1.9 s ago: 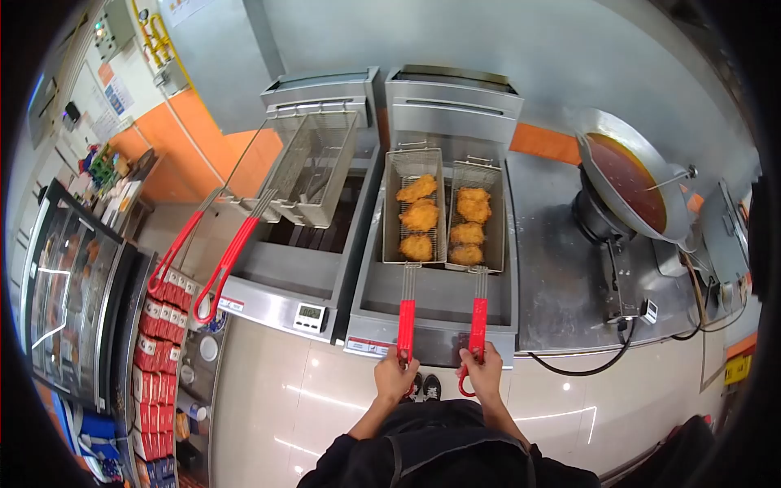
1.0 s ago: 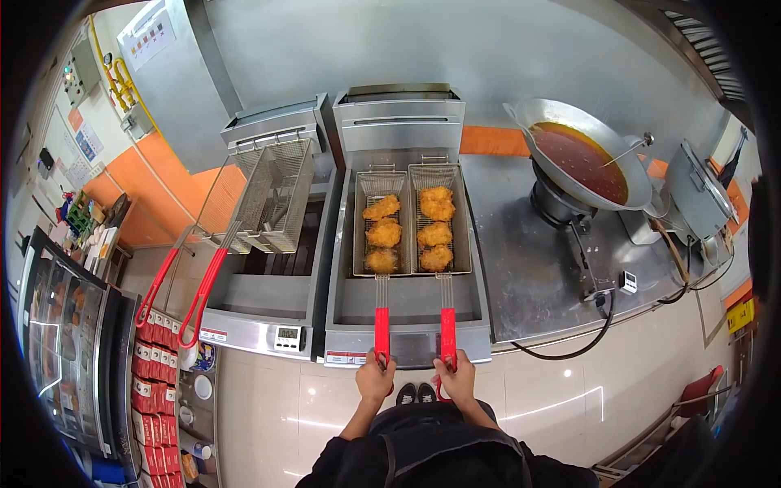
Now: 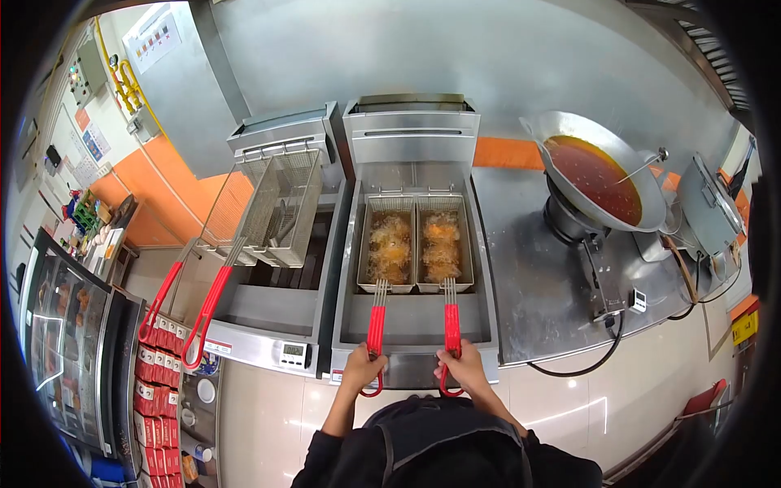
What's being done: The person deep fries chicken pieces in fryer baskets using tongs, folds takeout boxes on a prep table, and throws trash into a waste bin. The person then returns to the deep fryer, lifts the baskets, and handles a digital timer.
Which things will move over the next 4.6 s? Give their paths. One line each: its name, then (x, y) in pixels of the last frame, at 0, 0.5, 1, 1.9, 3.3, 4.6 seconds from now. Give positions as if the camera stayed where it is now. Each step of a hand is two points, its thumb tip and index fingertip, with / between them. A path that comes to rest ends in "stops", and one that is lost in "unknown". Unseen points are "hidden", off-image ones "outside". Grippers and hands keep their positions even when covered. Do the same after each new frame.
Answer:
wire fryer basket with red handle: (444, 249) (445, 250) (445, 250) (448, 248) (444, 250) (418, 242)
left hand: (384, 354)/(376, 356) (388, 356)/(382, 354) (390, 347)/(393, 349) (400, 364)/(397, 366) (384, 360)/(375, 353) (383, 364)/(361, 338)
right hand: (442, 352)/(448, 352) (445, 349)/(450, 347) (447, 344)/(446, 342) (442, 361)/(448, 364) (460, 332)/(469, 317) (407, 216)/(412, 214)

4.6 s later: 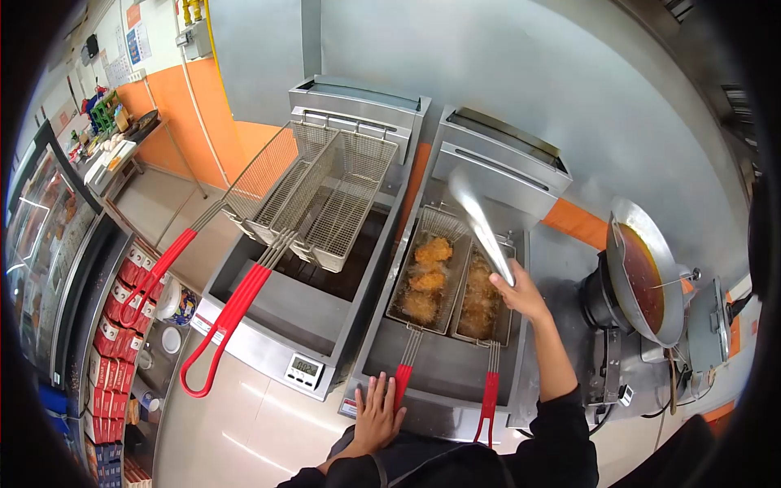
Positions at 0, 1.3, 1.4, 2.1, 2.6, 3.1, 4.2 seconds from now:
metal tongs: (483, 232) (450, 260) (449, 258) (453, 239) (456, 278) (453, 281) (443, 284)
right hand: (493, 272)/(493, 268) (463, 266)/(462, 254) (461, 262)/(461, 251) (473, 234)/(476, 224) (468, 281)/(466, 269) (466, 285)/(462, 272) (457, 283)/(454, 270)

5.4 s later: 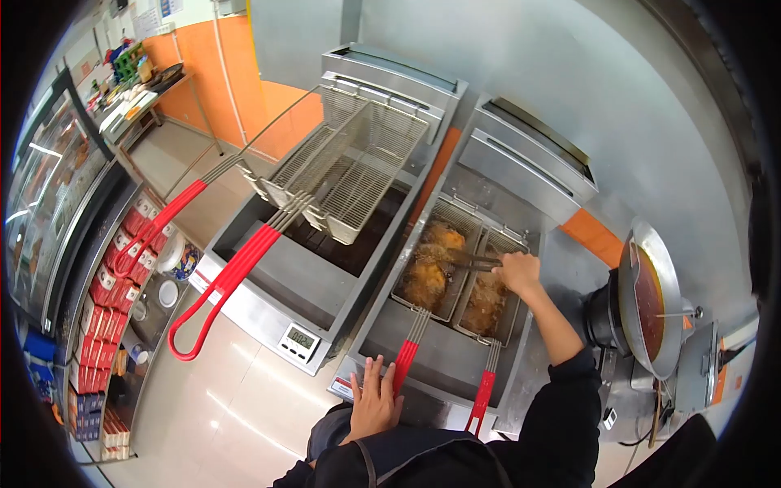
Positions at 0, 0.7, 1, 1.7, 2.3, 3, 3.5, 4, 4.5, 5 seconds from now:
metal tongs: (473, 261) (529, 295) (528, 283) (511, 300) (516, 299) (522, 282) (511, 294) (515, 289) (517, 284) (502, 313)
right hand: (494, 269)/(508, 264) (545, 308)/(548, 300) (539, 301)/(542, 288) (531, 309)/(534, 300) (532, 318)/(534, 304) (534, 304)/(539, 291) (520, 307)/(525, 297) (524, 306)/(529, 299) (529, 288)/(537, 280) (520, 311)/(525, 310)

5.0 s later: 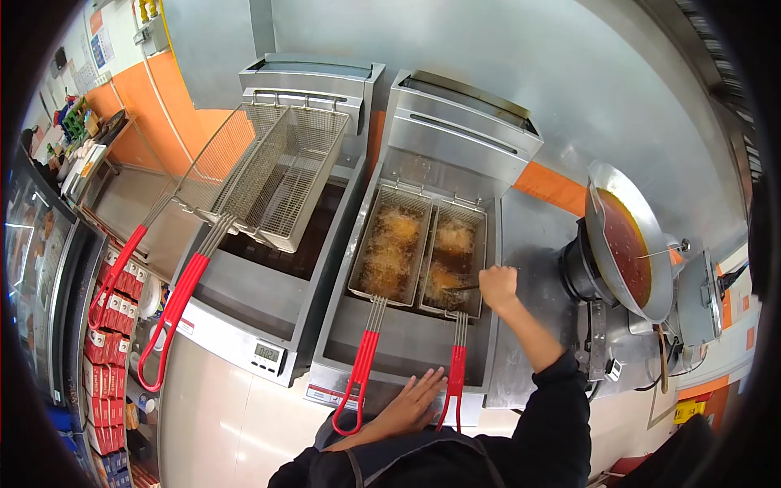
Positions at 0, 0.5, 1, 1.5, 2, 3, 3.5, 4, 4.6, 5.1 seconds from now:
metal tongs: (465, 288) (477, 286) (468, 286) (482, 270) (479, 251) hidden hidden hidden hidden hidden
steel fryer cabinet door: hidden hidden hidden hidden hidden (352, 447) (376, 471) (292, 419) (270, 389) (321, 454)
right hand: (483, 283)/(488, 280) (496, 288)/(498, 283) (488, 288)/(491, 285) (507, 289)/(518, 282) (515, 265)/(516, 274) outside outside (388, 374)/(384, 375) (375, 349)/(382, 351) (381, 437)/(382, 433)

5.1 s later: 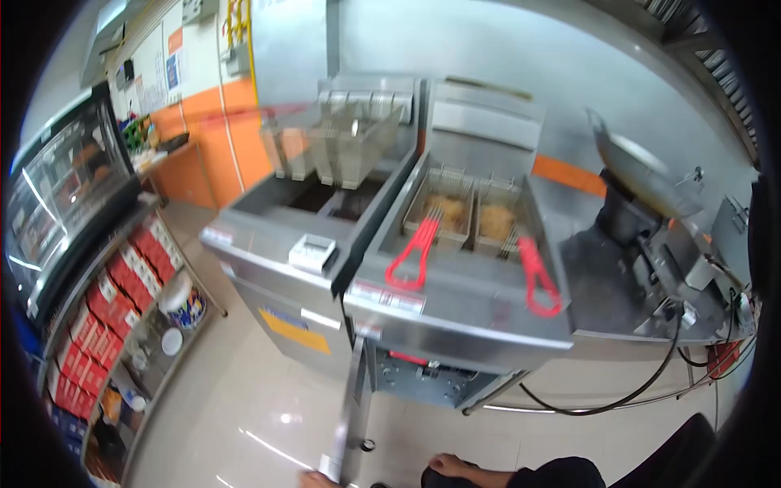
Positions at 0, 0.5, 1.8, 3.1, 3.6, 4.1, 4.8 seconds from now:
steel fryer cabinet door: (351, 415) (515, 339) (293, 417) hidden hidden hidden hidden
left hand: (316, 468)/(306, 463) (478, 386)/(490, 393) unknown
right hand: (428, 462)/(429, 459) (563, 474)/(565, 470) outside unknown

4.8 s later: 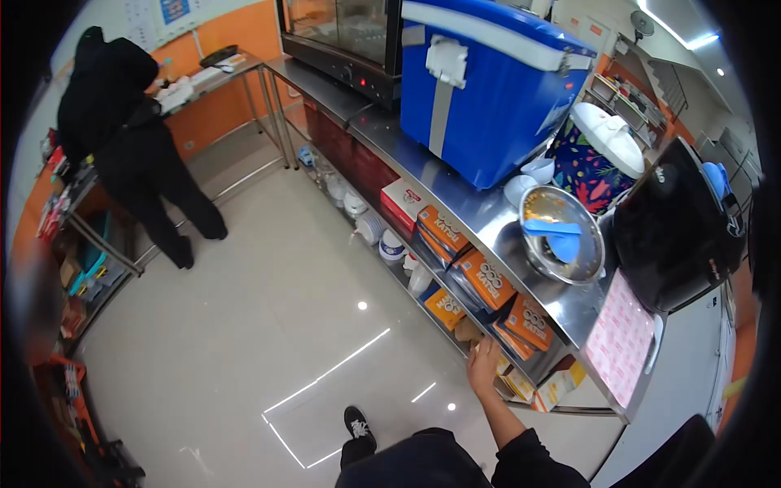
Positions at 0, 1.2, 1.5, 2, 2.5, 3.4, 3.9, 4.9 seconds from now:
orange and blue takeout box: hidden (348, 321) (288, 358) (176, 237) (173, 135) (195, 40) (194, 37) (196, 43)
orange and blue takeout box: (442, 234) (436, 226) (423, 221) (272, 193) (209, 63) (207, 55) stops

